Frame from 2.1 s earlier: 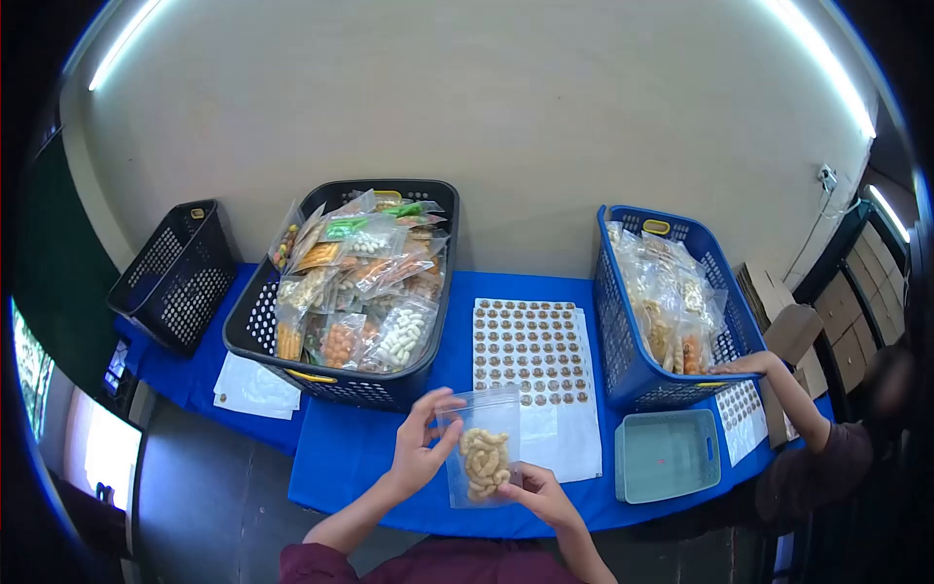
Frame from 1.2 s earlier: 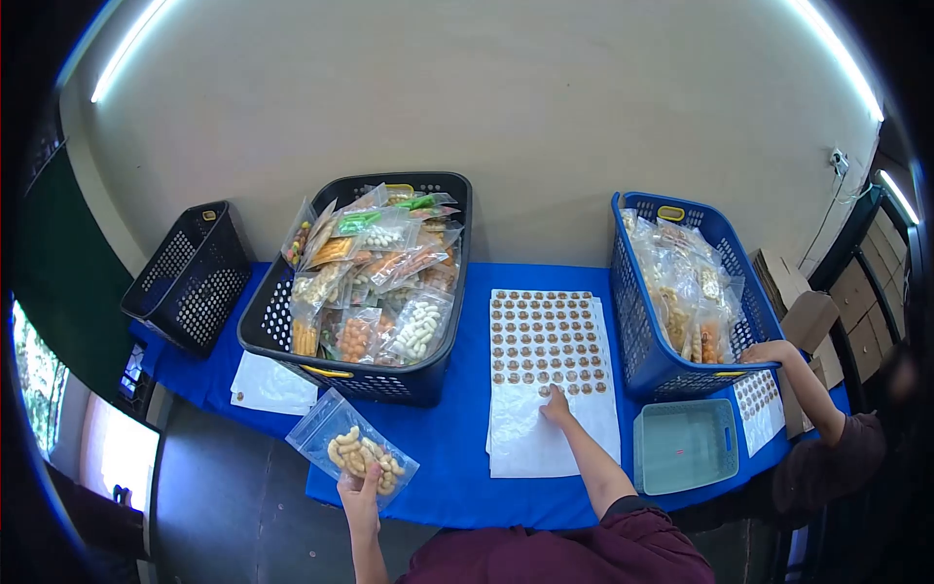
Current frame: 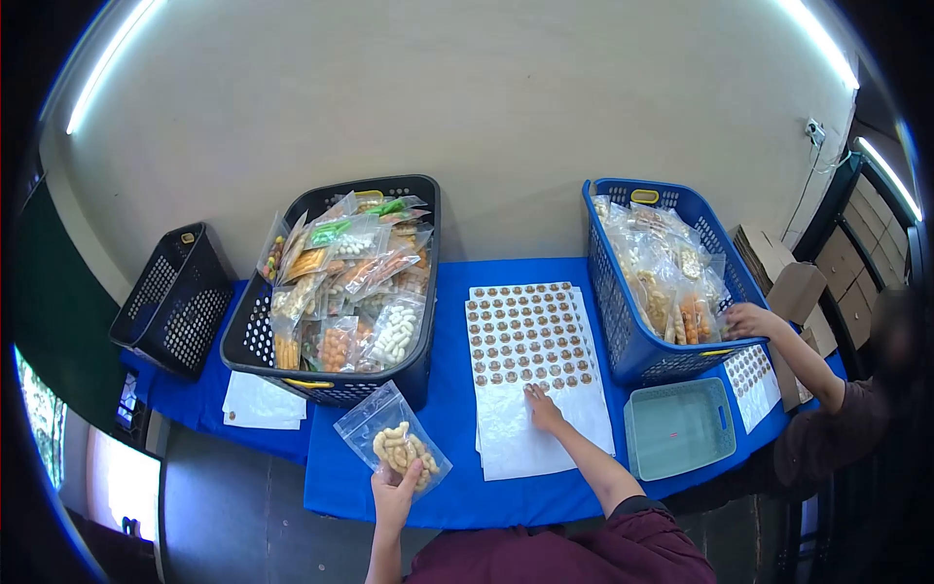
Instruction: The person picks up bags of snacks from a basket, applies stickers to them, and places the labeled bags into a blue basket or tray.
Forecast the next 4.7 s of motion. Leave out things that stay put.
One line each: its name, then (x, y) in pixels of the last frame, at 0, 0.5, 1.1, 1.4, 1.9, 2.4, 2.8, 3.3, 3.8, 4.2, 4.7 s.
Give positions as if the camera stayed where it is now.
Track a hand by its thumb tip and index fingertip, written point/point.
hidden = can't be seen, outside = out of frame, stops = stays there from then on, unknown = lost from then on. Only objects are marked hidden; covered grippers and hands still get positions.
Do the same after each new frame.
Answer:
clear bag of cashews: (394, 442) (400, 439) (483, 425) (484, 432) (490, 441) (512, 442) (533, 434) (608, 419) (671, 405) (686, 416) (702, 408)
round brown sticker: (530, 388) (504, 402) (466, 446) (463, 456) (484, 465) (514, 463) (553, 450) (658, 415) (733, 399) (740, 411) (757, 400)
left hand: (418, 462)/(411, 445) (419, 455)/(415, 439) (470, 432)/(488, 428) (466, 436)/(487, 436) (492, 458)/(495, 450) (516, 459)/(517, 446) (521, 437)/(537, 436) (609, 432)/(609, 421) (668, 414)/(666, 407) (676, 425)/(674, 420) (700, 415)/(693, 403)
right hand: (537, 413)/(528, 389) (513, 403)/(513, 390) (498, 437)/(503, 422) (496, 442)/(512, 417) (503, 453)/(529, 430) (519, 431)/(527, 428) (544, 445)/(545, 423) (619, 429)/(616, 411) (682, 415)/(680, 399) (702, 421)/(697, 413) (713, 406)/(707, 405)

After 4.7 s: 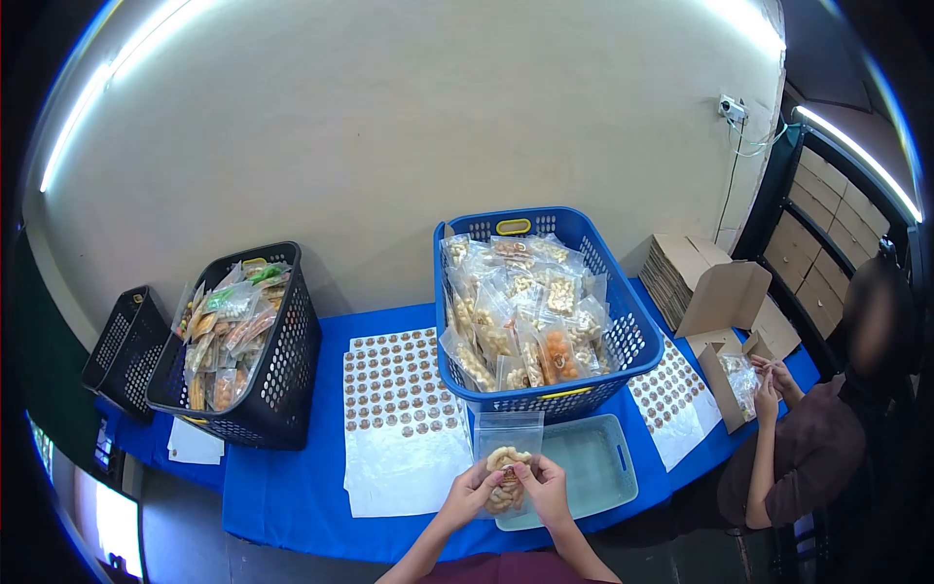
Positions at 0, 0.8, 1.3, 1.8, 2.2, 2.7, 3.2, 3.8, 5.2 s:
clear bag of cashews: (506, 466) (489, 438) (481, 441) (462, 441) (460, 447) (466, 445) (450, 453) (426, 461) (461, 488)
round brown sticker: (509, 474) (494, 444) (482, 450) (465, 450) (463, 455) (469, 455) (440, 467) hidden hidden
left hand: (500, 474)/(504, 458) (490, 454)/(488, 430) (475, 448)/(480, 435) (456, 448)/(459, 433) (453, 453)/(458, 439) (449, 434)/(453, 429) (440, 437)/(444, 438) (413, 431)/(412, 440) (458, 463)/(456, 467)
right hand: (516, 465)/(514, 462) (499, 428)/(498, 431) (486, 444)/(488, 441) (472, 439)/(472, 440) (471, 446)/(471, 443) (475, 459)/(474, 444) (485, 457)/(490, 443) (442, 477)/(455, 483) (468, 479)/(476, 477)

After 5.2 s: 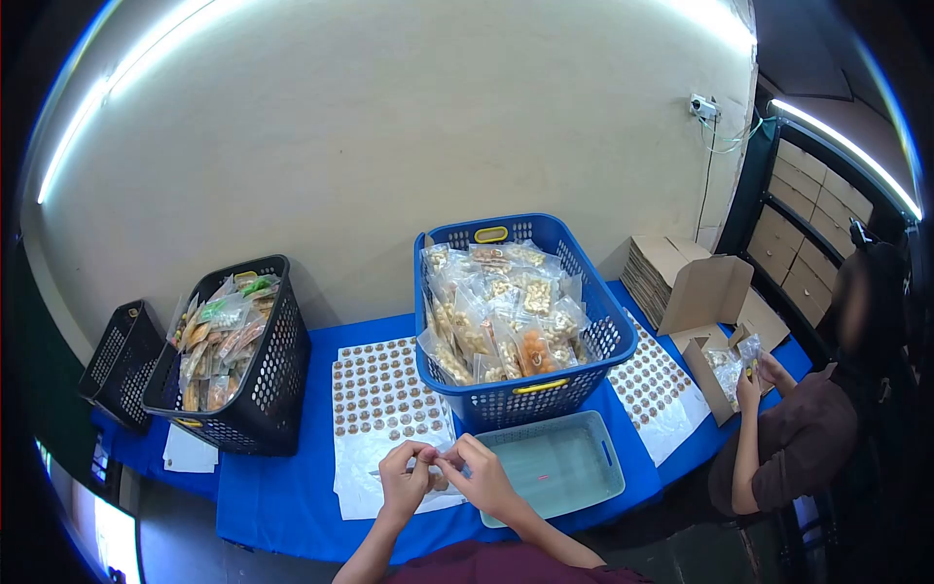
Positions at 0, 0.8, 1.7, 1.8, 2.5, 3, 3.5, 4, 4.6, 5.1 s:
clear bag of cashews: (435, 473) (453, 469) (469, 469) (473, 462) hidden hidden hidden hidden hidden hidden
clear bag of orange snack balls: (238, 346) (238, 346) (238, 346) (238, 346) (238, 346) (238, 346) (238, 346) (241, 335) (212, 302) (284, 468)
left hand: (432, 448)/(431, 454) (451, 415)/(454, 433) (446, 442)/(471, 441) (434, 454)/(444, 434) (364, 492)/(368, 483) (248, 421)/(255, 420) (236, 369)/(234, 355) (241, 363)/(244, 342) (213, 334)/(209, 315) (284, 469)/(295, 456)
right hand: (441, 464)/(449, 462) (493, 493)/(489, 472) (493, 506)/(491, 488) (510, 487)/(508, 467) (581, 350)/(584, 345) (514, 460)/(508, 460) (424, 461)/(419, 462) (362, 469)/(358, 467) (315, 472)/(313, 469) (293, 489)/(296, 490)

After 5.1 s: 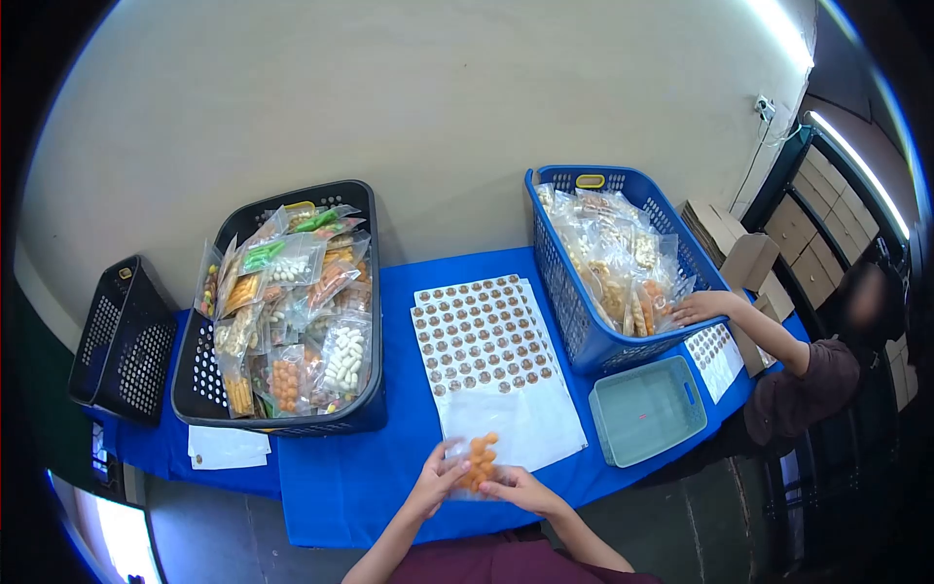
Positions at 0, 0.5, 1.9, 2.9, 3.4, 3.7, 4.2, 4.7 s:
clear bag of orange snack balls: (474, 464) (414, 452) (429, 462) (449, 450) (548, 409) (599, 399) (634, 393) (640, 395)
round brown sticker: (505, 387) (505, 387) (505, 387) (523, 395) (573, 422) (602, 410) (634, 401) (640, 402)
left hand: (469, 465)/(465, 443) (423, 461)/(421, 443) (438, 471)/(437, 458) (459, 466)/(447, 443) (552, 430)/(542, 408) (595, 414)/(589, 400) (634, 409)/(623, 394) (645, 413)/(631, 397)
right hand: (484, 486)/(475, 483) (497, 414)/(508, 387) (497, 415)/(505, 386) (530, 395)/(526, 385) (586, 417)/(585, 409) (615, 408)/(619, 390) (648, 397)/(650, 378) (653, 397)/(657, 377)

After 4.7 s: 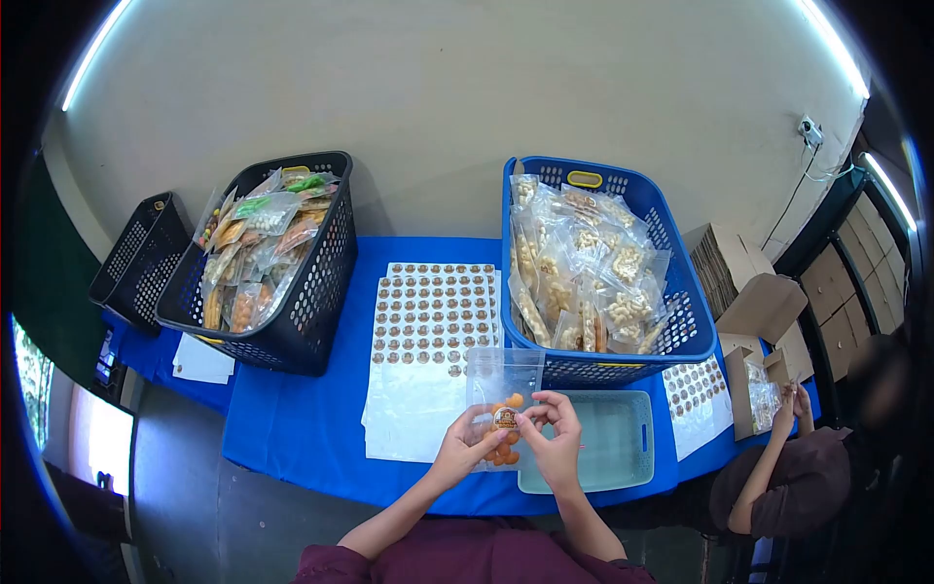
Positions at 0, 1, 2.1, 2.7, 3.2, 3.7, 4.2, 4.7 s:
clear bag of orange snack balls: (504, 410) (500, 411) (502, 379) (487, 383) (498, 391) (502, 399) stops
round brown sticker: (505, 419) (500, 419) (502, 387) (488, 392) (494, 400) (499, 406) (498, 407) (502, 414)
left hand: (504, 433)/(502, 410) (497, 431)/(496, 410) (494, 393)/(501, 381) (479, 396)/(484, 388) (494, 411)/(495, 395) (493, 408)/(498, 404) (485, 400)/(489, 406) (493, 408)/(498, 410)
right hand: (520, 418)/(536, 397) (517, 417)/(545, 386) (517, 378)/(514, 372) (494, 400)/(494, 393) (505, 395)/(502, 394) (506, 407)/(503, 403) (505, 415)/(505, 402) (515, 406)/(509, 406)

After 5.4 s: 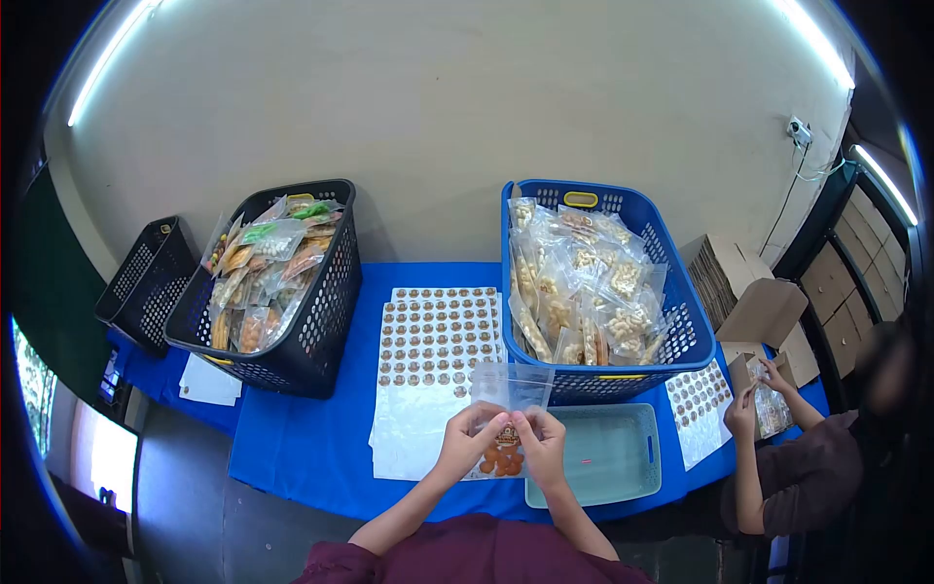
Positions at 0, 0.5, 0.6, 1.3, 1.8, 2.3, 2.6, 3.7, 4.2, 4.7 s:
clear bag of orange snack balls: (509, 422) (518, 414) (519, 413) (514, 414) (498, 417) (512, 422) (481, 417) (405, 405) (493, 430) (478, 446)
left hand: (504, 418)/(507, 418) (508, 417)/(511, 413) (506, 419)/(509, 414) (497, 419)/(506, 413) (487, 413)/(496, 410) (498, 418)/(502, 401) (467, 387)/(468, 386) (394, 358)/(402, 366) (494, 434)/(498, 421) (473, 422)/(472, 424)
right hand: (515, 417)/(512, 424) (521, 411)/(522, 420) (523, 410)/(524, 418) (516, 419)/(520, 415) (503, 432)/(512, 418) (515, 419)/(519, 419) (516, 421)/(537, 399) (485, 441)/(487, 421) (504, 429)/(515, 427) (479, 433)/(489, 435)

